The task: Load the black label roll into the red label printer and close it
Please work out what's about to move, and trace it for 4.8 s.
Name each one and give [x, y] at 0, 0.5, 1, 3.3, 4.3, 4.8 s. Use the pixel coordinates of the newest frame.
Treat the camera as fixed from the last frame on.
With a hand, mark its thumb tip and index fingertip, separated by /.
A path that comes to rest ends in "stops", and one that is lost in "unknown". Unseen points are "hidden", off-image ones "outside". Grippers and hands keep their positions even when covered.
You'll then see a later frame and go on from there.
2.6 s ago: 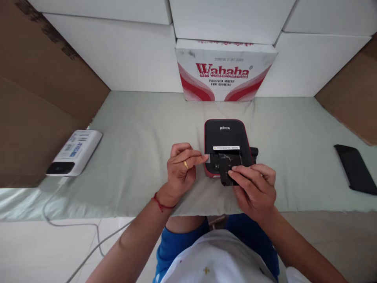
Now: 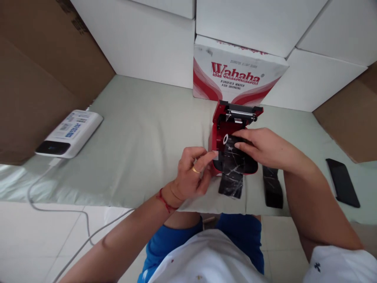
black label roll: [272, 186] [272, 186] [272, 186] [272, 186] [242, 161] [234, 155]
black label roll: [233, 160] [234, 162] [234, 167] hidden [254, 193] [254, 193]
left hand: [205, 166]/[219, 153] [226, 180]/[237, 177] [225, 177]/[237, 174] [202, 148]/[197, 161] [198, 158]/[206, 166] [210, 171]/[224, 155]
right hand: [236, 144]/[230, 145] [233, 138]/[228, 143] [251, 142]/[241, 141] unknown

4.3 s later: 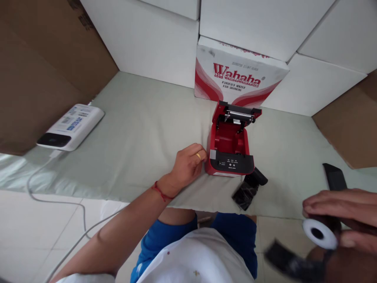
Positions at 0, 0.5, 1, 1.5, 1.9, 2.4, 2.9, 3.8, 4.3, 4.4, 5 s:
black label roll: [240, 162] [232, 155] [230, 158] [237, 164] [237, 164] [237, 164] [233, 150] [290, 149] [271, 169] stops
left hand: [196, 156]/[204, 164] [207, 170]/[221, 154] [221, 180]/[234, 176] [205, 160]/[225, 143] [207, 150]/[223, 135] [197, 150]/[216, 154] [210, 149]/[210, 158] [200, 144]/[189, 161] [205, 147]/[192, 163] [213, 170]/[202, 185] [240, 205]/[240, 202]

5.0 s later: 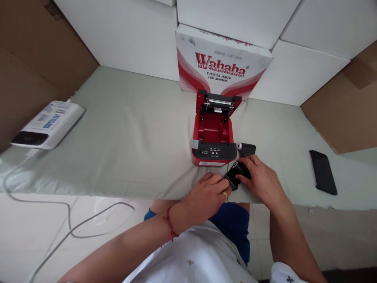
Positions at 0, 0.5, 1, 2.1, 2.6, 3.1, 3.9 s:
black label roll: [237, 175] [236, 175] [237, 172] [213, 144] [212, 151] [212, 151] [210, 155]
left hand: [227, 194]/[227, 191] [228, 199]/[230, 196] [245, 235]/[250, 237] [216, 168]/[224, 163] [190, 162]/[209, 148] [185, 140]/[199, 125] [189, 141]/[194, 148]
right hand: [241, 172]/[238, 162] [239, 168]/[238, 156] [246, 167]/[236, 153] [226, 92]/[218, 84] [226, 149]/[216, 139] [235, 147]/[217, 138] [215, 164]/[212, 152]

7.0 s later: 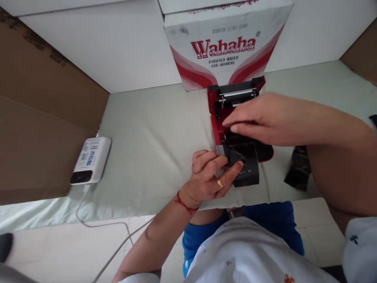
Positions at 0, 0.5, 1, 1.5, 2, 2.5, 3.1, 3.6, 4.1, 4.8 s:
red and black label printer with hinged lid: [237, 126] [240, 136] [241, 131] [246, 133] [242, 130] stops
black label roll: [242, 160] [244, 163] [253, 153] [253, 153] [250, 159] [248, 113] [302, 122] [276, 164] stops
black label roll: [299, 167] [299, 167] [299, 167] [299, 167] [299, 167] [299, 167] [299, 167] [306, 162] [316, 168] [240, 154]
left hand: [228, 172]/[242, 166] [231, 169]/[242, 166] [204, 145]/[217, 132] [209, 147]/[223, 139] [214, 146]/[221, 154] [209, 153]/[225, 146] [207, 155]/[224, 150] [207, 155]/[222, 149] [208, 155]/[222, 149] [229, 169]/[244, 164]

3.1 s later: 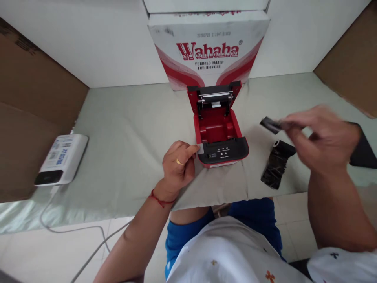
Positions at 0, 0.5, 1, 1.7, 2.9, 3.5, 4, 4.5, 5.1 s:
black label roll: [272, 125] [253, 164] stops
black label roll: [277, 163] [279, 162] [280, 166] [218, 154] [221, 134] [214, 140] [213, 126] [293, 133] [267, 169]
left hand: [189, 155]/[204, 150] [189, 155]/[202, 149] [189, 155]/[203, 149] [209, 168]/[222, 163] [186, 145]/[204, 137] [190, 150]/[205, 149] [188, 154]/[205, 148] stops
right hand: [288, 125]/[282, 110] [286, 148]/[283, 140] [288, 165]/[275, 148] [212, 135]/[215, 141] [240, 142]/[228, 139] [223, 137]/[217, 138] [268, 101]/[251, 93] [307, 147]/[304, 130] [257, 147]/[253, 141]

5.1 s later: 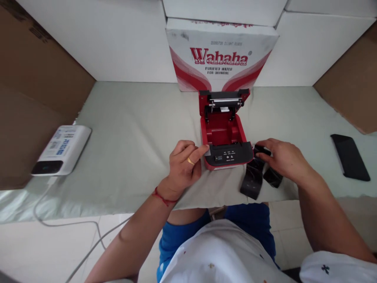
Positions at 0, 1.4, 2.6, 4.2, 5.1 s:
black label roll: [255, 168] [225, 157] [226, 157] [231, 151] [279, 127]
left hand: [197, 154]/[212, 147] [212, 168]/[227, 167] [213, 169]/[225, 163] [199, 150]/[207, 155] [190, 144]/[199, 141]
right hand: [259, 152]/[254, 147] [235, 107]/[227, 98] [251, 95]/[247, 74] [240, 155]/[230, 147] [308, 103]/[308, 96]

